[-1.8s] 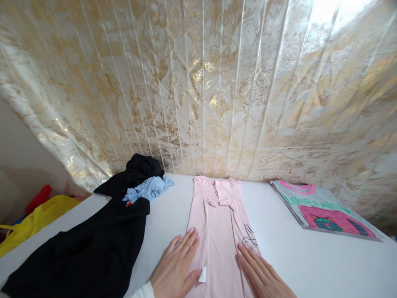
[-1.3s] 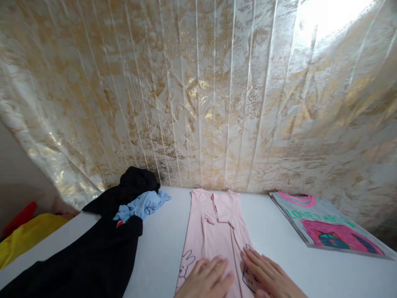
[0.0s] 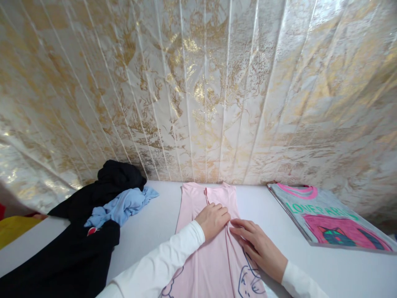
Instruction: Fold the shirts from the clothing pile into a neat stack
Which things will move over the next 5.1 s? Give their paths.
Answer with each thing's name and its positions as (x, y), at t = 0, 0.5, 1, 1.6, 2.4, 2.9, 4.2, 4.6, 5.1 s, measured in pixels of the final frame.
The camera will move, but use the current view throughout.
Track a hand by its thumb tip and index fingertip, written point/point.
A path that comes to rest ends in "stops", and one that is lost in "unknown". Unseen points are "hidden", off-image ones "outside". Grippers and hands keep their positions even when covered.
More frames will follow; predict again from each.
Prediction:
left hand: (227, 220)/(226, 222) (227, 222)/(228, 222) (225, 220)/(225, 221) (228, 226)/(226, 227) (232, 250)/(228, 252) (231, 260)/(226, 258) unknown
right hand: (240, 240)/(229, 230) (240, 240)/(227, 227) (242, 242)/(227, 232) (244, 245)/(228, 239) (243, 246)/(228, 236) (242, 247)/(227, 234) (225, 219)/(223, 203) (225, 219)/(222, 203) (227, 208)/(228, 194)

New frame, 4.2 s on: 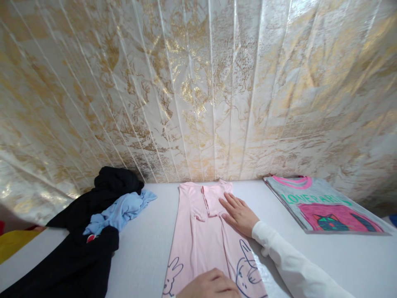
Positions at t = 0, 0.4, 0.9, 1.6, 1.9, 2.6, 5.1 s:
right hand: (223, 215)/(220, 200) (223, 215)/(220, 200) (224, 205)/(225, 191) (219, 208)/(217, 195) (215, 208)/(215, 194) (218, 209)/(214, 197) unknown

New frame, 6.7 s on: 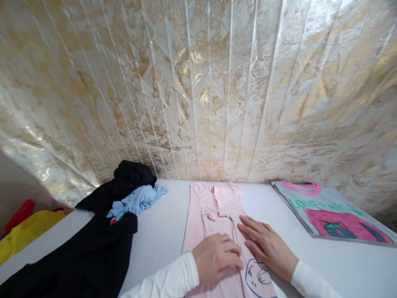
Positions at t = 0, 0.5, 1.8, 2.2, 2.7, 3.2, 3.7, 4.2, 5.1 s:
left hand: (239, 267)/(242, 266) (236, 226)/(234, 226) (234, 219)/(231, 220) (236, 222)/(232, 223) (236, 221)/(233, 222) (238, 223)/(233, 222) (236, 223)/(230, 222) (232, 222)/(230, 222) (242, 274)/(248, 252)
right hand: (247, 242)/(238, 226) (247, 241)/(237, 226) (247, 241)/(234, 229) (248, 240)/(235, 229) (248, 240)/(235, 229) (246, 239)/(236, 230) (247, 239)/(236, 229) (248, 240)/(235, 228) (226, 208)/(226, 193)

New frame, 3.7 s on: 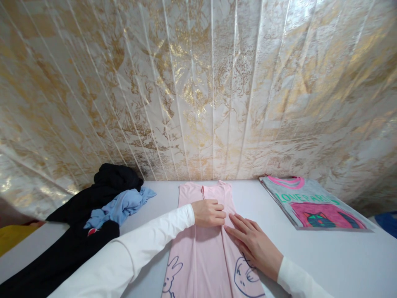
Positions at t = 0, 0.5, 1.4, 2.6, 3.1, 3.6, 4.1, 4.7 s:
light pink bunny-print shirt: (208, 250) (210, 250) (209, 246) (209, 246) (209, 246) (210, 249) (211, 253) (207, 221)
left hand: (225, 223)/(219, 223) (221, 223)/(219, 223) (230, 276)/(237, 252) (196, 211)/(194, 197) outside unknown
right hand: (236, 239)/(225, 229) (237, 240)/(224, 229) (216, 208)/(215, 193) (218, 215)/(215, 200) unknown

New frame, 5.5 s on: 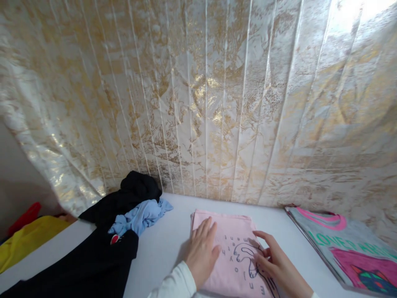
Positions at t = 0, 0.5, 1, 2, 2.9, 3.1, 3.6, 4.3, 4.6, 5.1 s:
light pink bunny-print shirt: (227, 253) (227, 253) (227, 255) (229, 272) (230, 255) (232, 254) (231, 255) (227, 255) (232, 254) (231, 257)
left hand: (212, 246)/(213, 224) (225, 275)/(222, 245) (197, 223)/(197, 214) outside (233, 217)/(232, 216) (230, 215)/(230, 214) (224, 217)/(224, 213) (269, 280)/(260, 243) (237, 223)/(233, 213) (223, 215)/(223, 212)
right hand: (255, 252)/(252, 234) (258, 268)/(247, 255) (253, 232)/(253, 223) outside (244, 210)/(245, 210) (246, 209)/(248, 210) (250, 210)/(247, 211) (241, 211)/(249, 211) (245, 214)/(249, 213) (242, 210)/(247, 212)

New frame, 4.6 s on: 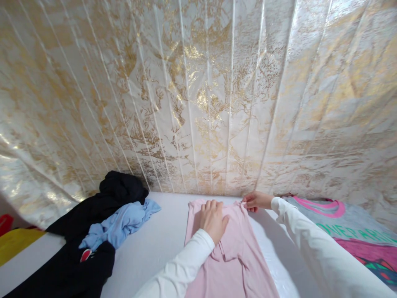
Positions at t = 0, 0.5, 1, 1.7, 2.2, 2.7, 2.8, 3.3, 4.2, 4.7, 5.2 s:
light pink bunny-print shirt: (227, 257) (226, 258) (223, 257) (224, 262) (224, 264) (223, 264) (223, 264) (223, 264) (220, 259) (222, 259) (224, 266)
left hand: (232, 221)/(227, 210) (217, 212)/(217, 209) (260, 267)/(245, 225) (227, 242)/(229, 242) (251, 268)/(245, 272) (253, 291)/(254, 266) outside/(254, 267) (211, 228)/(218, 225) (199, 204)/(195, 203) (200, 211)/(205, 199) (220, 263)/(213, 230)
right hand: (241, 209)/(245, 208) (238, 204)/(243, 206) (241, 200)/(241, 201) (244, 232)/(237, 217) (244, 233)/(237, 216) (240, 232)/(235, 214) (235, 228)/(231, 211) (226, 215)/(223, 203) (217, 206)/(218, 209) (225, 204)/(223, 199) (237, 267)/(229, 238)

